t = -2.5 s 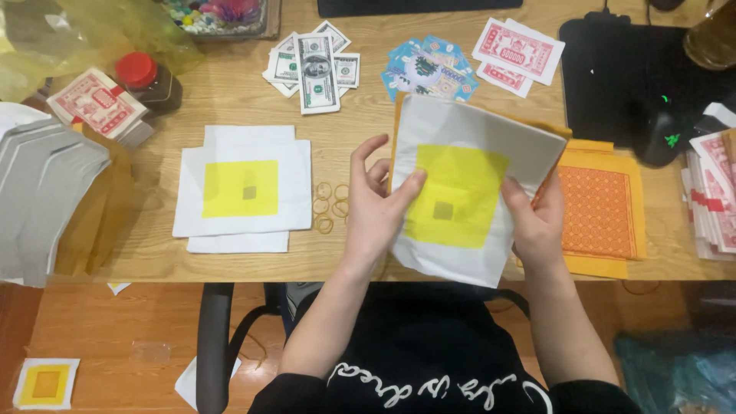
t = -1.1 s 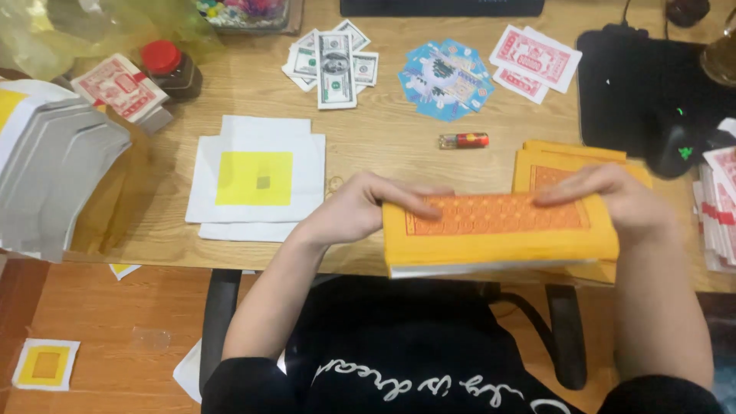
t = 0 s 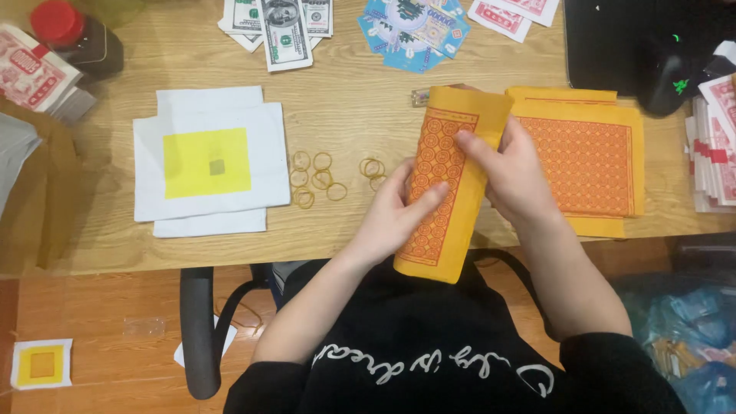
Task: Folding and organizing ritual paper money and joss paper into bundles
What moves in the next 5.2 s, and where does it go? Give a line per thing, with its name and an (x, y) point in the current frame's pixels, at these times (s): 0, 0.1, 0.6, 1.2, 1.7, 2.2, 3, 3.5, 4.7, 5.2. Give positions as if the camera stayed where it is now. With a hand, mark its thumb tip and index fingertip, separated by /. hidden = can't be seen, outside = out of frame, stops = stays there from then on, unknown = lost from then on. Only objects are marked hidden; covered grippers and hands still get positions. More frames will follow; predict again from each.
orange and white joss paper bundle: (449, 184) (448, 183) (293, 166) (210, 163) (234, 168) (346, 197) (354, 180) (312, 185) (335, 162) (336, 161)
imitation dollar bills: (284, 25) (284, 25) (284, 25) (283, 25) (277, 12) (344, 126) (354, 174) (310, 180) (332, 167) (329, 164)
blue ritual banknotes: (414, 23) (414, 23) (414, 23) (414, 23) (414, 23) (414, 23) (414, 23) (404, 25) (356, 122) (357, 125)
red and white ritual banknotes: (523, 6) (523, 6) (523, 6) (523, 6) (523, 6) (523, 6) (523, 6) (523, 6) (523, 6) outside
left hand: (452, 193)/(443, 163) (453, 206)/(449, 186) (302, 184)/(302, 164) (213, 180)/(216, 164) (231, 179)/(237, 164) (339, 174)/(342, 152) (350, 176)/(345, 154) (307, 180)/(307, 161) (333, 173)/(329, 149) (333, 172)/(327, 148)
right hand: (460, 135)/(468, 93) (450, 124)/(457, 87) (345, 17)/(337, 33) (259, 39)/outside (277, 25)/(275, 6) (372, 113)/(365, 123) (380, 149)/(375, 146) (411, 49)/(405, 10) (451, 23)/(437, 18) (518, 7)/outside

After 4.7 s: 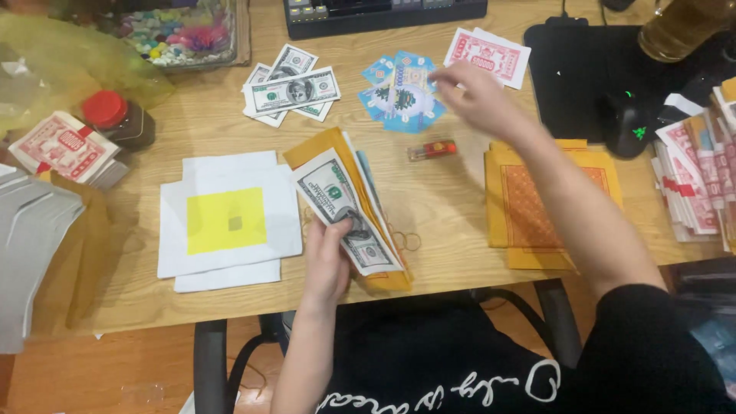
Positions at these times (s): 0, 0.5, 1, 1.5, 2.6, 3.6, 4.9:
orange and white joss paper bundle: (348, 210) (348, 210) (360, 186) (402, 209) (383, 198) (299, 250) (349, 247)
imitation dollar bills: (346, 215) (343, 213) (359, 181) (406, 181) (381, 197) (286, 243) (341, 235)
blue ritual banknotes: (366, 175) (367, 178) hidden hidden hidden (289, 204) (365, 201)
red and white ritual banknotes: (485, 55) (475, 47) (476, 99) (444, 219) (398, 225) (312, 254) (357, 254)
rubber band: hidden hidden hidden hidden (429, 218) (381, 213) (404, 238)
left hand: (347, 221)/(342, 200) (347, 220)/(340, 199) (357, 189)/(355, 166) (387, 204)/(386, 169) (388, 200)/(366, 174) (278, 247)/(280, 220) (338, 237)/(345, 220)
right hand: (443, 90)/(430, 86) (496, 73)/(489, 46) (490, 109)/(481, 45) (449, 210)/(411, 201) (402, 221)/(413, 192) (383, 208)/(374, 201) (416, 233)/(389, 210)

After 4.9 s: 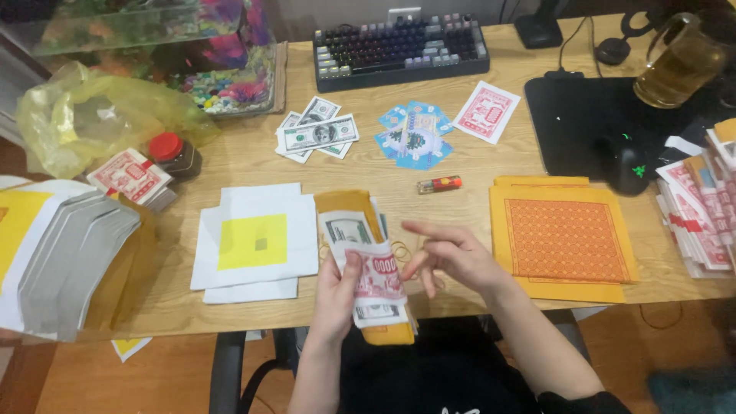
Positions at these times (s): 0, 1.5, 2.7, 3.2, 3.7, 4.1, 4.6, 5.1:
orange and white joss paper bundle: (366, 267) (436, 215) (631, 164) hidden hidden hidden hidden hidden
orange patterned joss paper: (562, 236) (562, 236) (562, 236) (562, 236) (562, 236) (562, 236) (562, 236) (556, 221)
imitation dollar bills: (359, 255) (436, 215) (634, 149) hidden hidden hidden hidden hidden
red and white ritual banknotes: (373, 273) (421, 239) (622, 177) hidden hidden hidden hidden hidden
left hand: (356, 256)/(363, 243) (371, 243)/(363, 217) (454, 270)/(450, 224) (433, 259)/(443, 238) (251, 243)/(256, 232) (241, 267)/(228, 250) (245, 270)/(259, 247) (253, 243)/(255, 234)
right hand: (427, 255)/(403, 233) (440, 223)/(444, 204) (656, 169)/(592, 141) unknown

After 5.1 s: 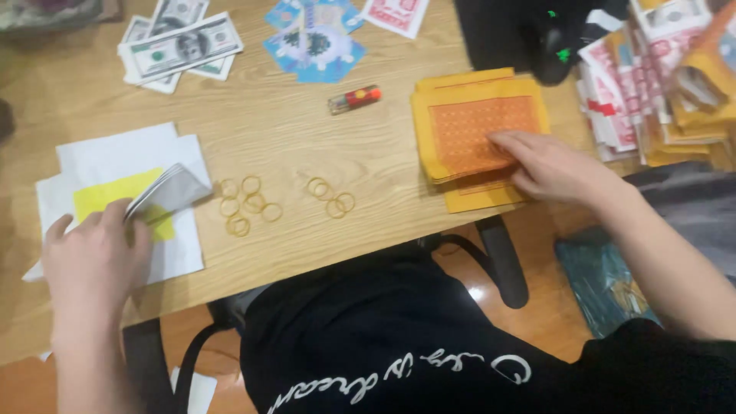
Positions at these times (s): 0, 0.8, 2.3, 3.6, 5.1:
white joss paper with yellow square: (124, 216) (324, 157) (374, 192) (387, 223) (348, 211)
orange patterned joss paper: (483, 130) (448, 88) (364, 97) (383, 171) (323, 239)
left hand: (125, 221)/(125, 209) (263, 136)/(266, 127) (328, 188)/(326, 185) (320, 241)/(330, 213) (297, 202)/(325, 199)
right hand: (521, 169)/(491, 135) (444, 112)/(455, 64) (421, 166)/(417, 123) (444, 191)/(429, 168) (343, 171)/(314, 147)

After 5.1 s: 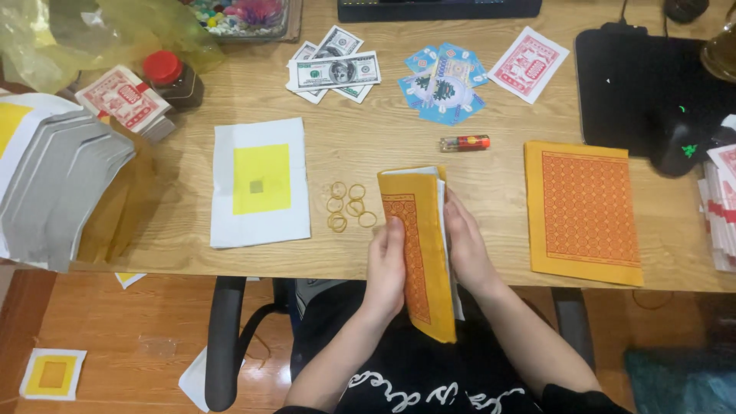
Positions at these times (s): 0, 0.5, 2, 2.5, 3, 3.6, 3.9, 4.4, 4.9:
white joss paper with yellow square: (443, 236) (362, 186) (340, 183) (342, 183) hidden hidden hidden hidden hidden
orange patterned joss paper: (416, 253) (349, 224) (325, 216) (327, 214) (343, 214) (363, 217) (356, 220) (342, 218) (363, 208)
imitation dollar bills: (337, 71) (337, 71) (320, 62) (324, 57) (330, 163) (365, 214) (357, 216) (342, 215) (364, 212)
blue ritual banknotes: (443, 83) (443, 83) (443, 83) (443, 83) (443, 83) (443, 83) (444, 84) (464, 83) (397, 175)
left hand: (403, 214)/(425, 219) (340, 203)/(347, 202) (309, 191)/(326, 188) (310, 190)/(328, 185) (337, 195)/(341, 184) (350, 203)/(357, 193) (340, 205)/(349, 196) (325, 203)/(338, 191) (346, 200)/(351, 185)
right hand: (451, 199)/(429, 173) (377, 123)/(363, 129) (344, 88)/(328, 61) (353, 61)/(354, 59) (332, 157)/(326, 136) (403, 172)/(369, 142) (436, 67)/(462, 86) (464, 70)/(472, 58) (396, 165)/(383, 150)

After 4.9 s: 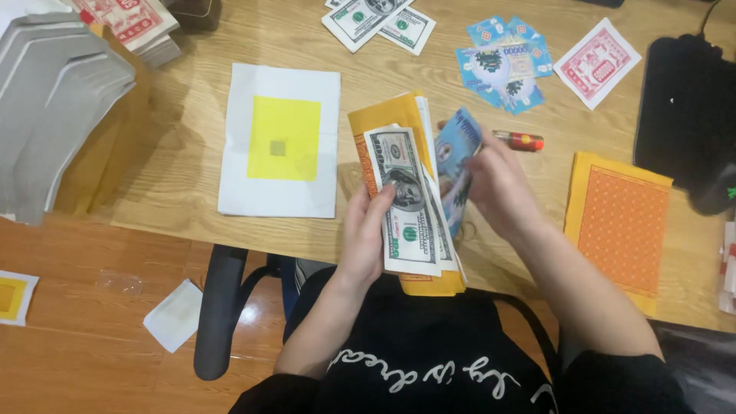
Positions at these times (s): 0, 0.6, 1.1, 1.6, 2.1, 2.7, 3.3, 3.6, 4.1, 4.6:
white joss paper with yellow square: hidden (405, 131) (405, 121) hidden hidden hidden hidden (487, 142) (438, 150) (461, 147)
orange patterned joss paper: (406, 195) (419, 217) (411, 197) (409, 201) (399, 189) (468, 203) (459, 196) (475, 200) (437, 207) (450, 202)
imitation dollar bills: (406, 200) (415, 232) (420, 213) (410, 210) (401, 186) (473, 188) (465, 181) (488, 210) (451, 217) (460, 214)
blue ritual banknotes: (455, 167) (458, 215) hidden hidden hidden hidden hidden hidden hidden hidden
red and white ritual banknotes: (597, 63) (597, 63) (597, 63) (595, 54) (627, 67) (492, 203) (510, 186) (480, 226) (457, 221) (459, 218)
left hand: (390, 184)/(394, 165) (405, 217)/(407, 187) (408, 210)/(398, 174) (401, 205)/(399, 177) (393, 178)/(379, 142) (452, 197)/(444, 164) (475, 201)/(439, 162) (487, 229)/(471, 186) (455, 227)/(441, 179) (456, 221)/(439, 170)
right hand: (460, 156)/(444, 133) (452, 208)/(425, 179) (445, 201)/(459, 151) (580, 93)/(589, 77) (664, 74)/(660, 56) (495, 207)/(527, 183) (532, 200)/(585, 165) (523, 212)/(538, 175) (528, 239)/(529, 185) (462, 218)/(486, 201)

